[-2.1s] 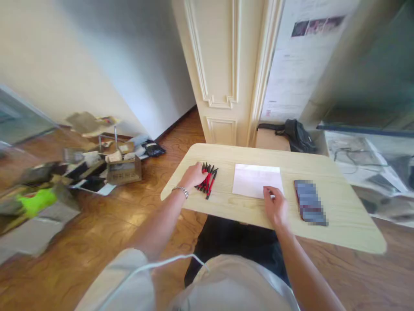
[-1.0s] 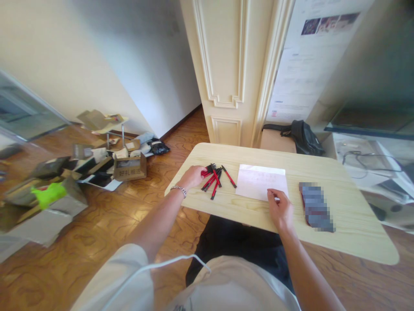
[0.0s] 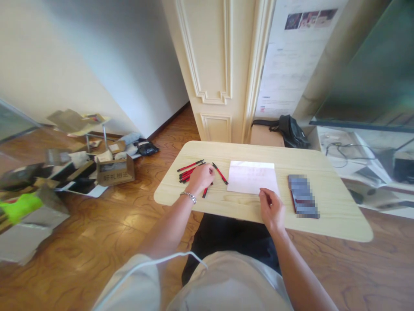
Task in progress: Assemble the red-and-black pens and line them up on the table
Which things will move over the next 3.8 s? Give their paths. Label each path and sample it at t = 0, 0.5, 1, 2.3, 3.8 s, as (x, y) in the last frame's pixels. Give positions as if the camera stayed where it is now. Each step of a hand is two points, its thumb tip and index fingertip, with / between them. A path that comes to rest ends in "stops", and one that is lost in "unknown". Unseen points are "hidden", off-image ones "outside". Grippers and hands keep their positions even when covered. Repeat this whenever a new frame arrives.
red pen barrel: (222, 175) (225, 178) (241, 181) (258, 202) (252, 200)
black pen grip tip: (215, 166) (226, 163) (237, 161) (258, 185) (253, 181)
left hand: (214, 173)/(214, 172) (219, 172)/(219, 171) (237, 172)/(232, 165) (260, 191)/(256, 194) (254, 189)/(254, 196)
right hand: (263, 194)/(260, 190) (264, 193)/(260, 190) (265, 193)/(260, 189) (253, 174)/(254, 181) (249, 175)/(249, 179)

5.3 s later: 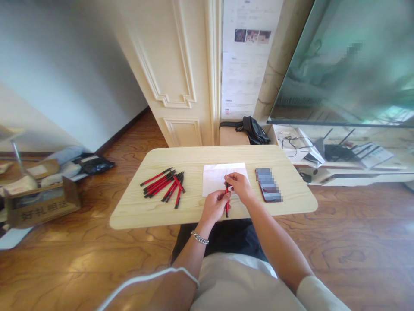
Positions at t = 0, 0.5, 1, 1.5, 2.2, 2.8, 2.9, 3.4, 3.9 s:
red pen barrel: (227, 204) (227, 205) (226, 206) (223, 207) (218, 210) (222, 212) stops
black pen grip tip: (226, 184) (227, 184) (225, 183) (222, 179) (214, 186) (217, 184) stops
thin ink refill: hidden hidden hidden (223, 187) (213, 190) (218, 191) (218, 191) (223, 189) (227, 183)
left hand: (230, 193)/(231, 200) (229, 194)/(229, 191) (230, 195)/(228, 191) (227, 198)/(226, 192) (220, 200)/(219, 194) (225, 201)/(224, 196) stops
right hand: (226, 177)/(226, 180) (226, 177)/(224, 179) (225, 181)/(225, 180) (224, 175)/(223, 173) (217, 177)/(219, 182) (224, 180)/(227, 185) (224, 182)/(226, 187) (225, 188)/(225, 191) (227, 180)/(229, 184)

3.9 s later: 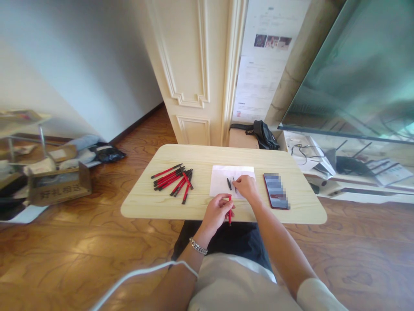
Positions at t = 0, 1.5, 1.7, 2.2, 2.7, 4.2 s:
red pen barrel: (230, 213) (233, 209) (233, 203) (238, 196) (245, 184) (230, 191)
left hand: (235, 201)/(231, 198) (233, 195)/(231, 195) (233, 194)/(229, 192) (237, 193)/(233, 192) (228, 193)/(225, 192) (233, 192)/(234, 189)
right hand: (234, 182)/(236, 186) (242, 180)/(240, 180) (239, 196)/(238, 196) (241, 196)/(239, 193) (244, 185)/(244, 186) (238, 190)/(234, 191)

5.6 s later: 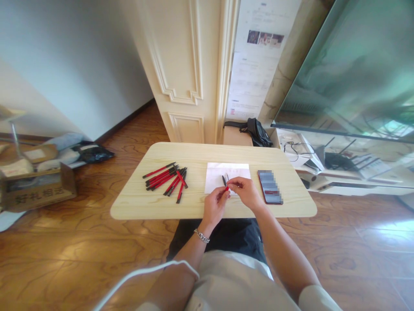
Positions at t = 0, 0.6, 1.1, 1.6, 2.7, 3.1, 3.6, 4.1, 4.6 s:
right hand: (230, 186)/(227, 185) (231, 181)/(231, 183) (231, 178)/(230, 180) (232, 174)/(230, 172) (231, 183)/(228, 180) (228, 178)/(228, 180) (228, 174)/(227, 175) (231, 166)/(231, 163) (231, 166)/(230, 163)

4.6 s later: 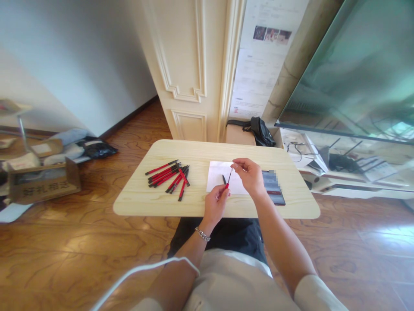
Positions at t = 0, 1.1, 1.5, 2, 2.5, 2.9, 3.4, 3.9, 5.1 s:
black pen grip tip: (224, 179) (224, 177) (236, 164) (233, 164) (234, 164) (235, 163) (229, 174) (229, 180) (230, 182)
right hand: (234, 165)/(233, 162) (223, 181)/(226, 181) (238, 163)/(235, 158) (237, 162)/(238, 155) (238, 163)/(238, 156) (238, 162)/(239, 155) (233, 173)/(231, 166) (233, 175)/(232, 171) (232, 175)/(230, 177)

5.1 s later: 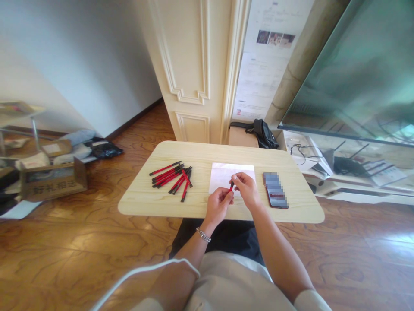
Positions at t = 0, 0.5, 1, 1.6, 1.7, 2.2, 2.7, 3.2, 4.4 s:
red pen barrel: (230, 191) (229, 191) (230, 191) (229, 194) (227, 193) (234, 185) (256, 181) (257, 182) (242, 184)
black pen grip tip: (232, 183) (232, 183) (232, 183) (229, 179) (223, 179) (217, 189) (243, 194) (244, 195) (227, 185)
left hand: (233, 193)/(232, 193) (233, 194)/(232, 193) (233, 193)/(232, 193) (232, 193)/(231, 192) (229, 190)/(227, 189) (233, 190)/(232, 184) (222, 194)/(224, 190) (219, 193)/(222, 189) (221, 193)/(223, 194)
right hand: (234, 176)/(232, 179) (234, 177)/(231, 179) (234, 178)/(232, 179) (232, 178)/(229, 178) (238, 179)/(232, 177) (248, 182)/(245, 180) (266, 172)/(260, 177) (267, 171)/(258, 176) (227, 184)/(227, 185)

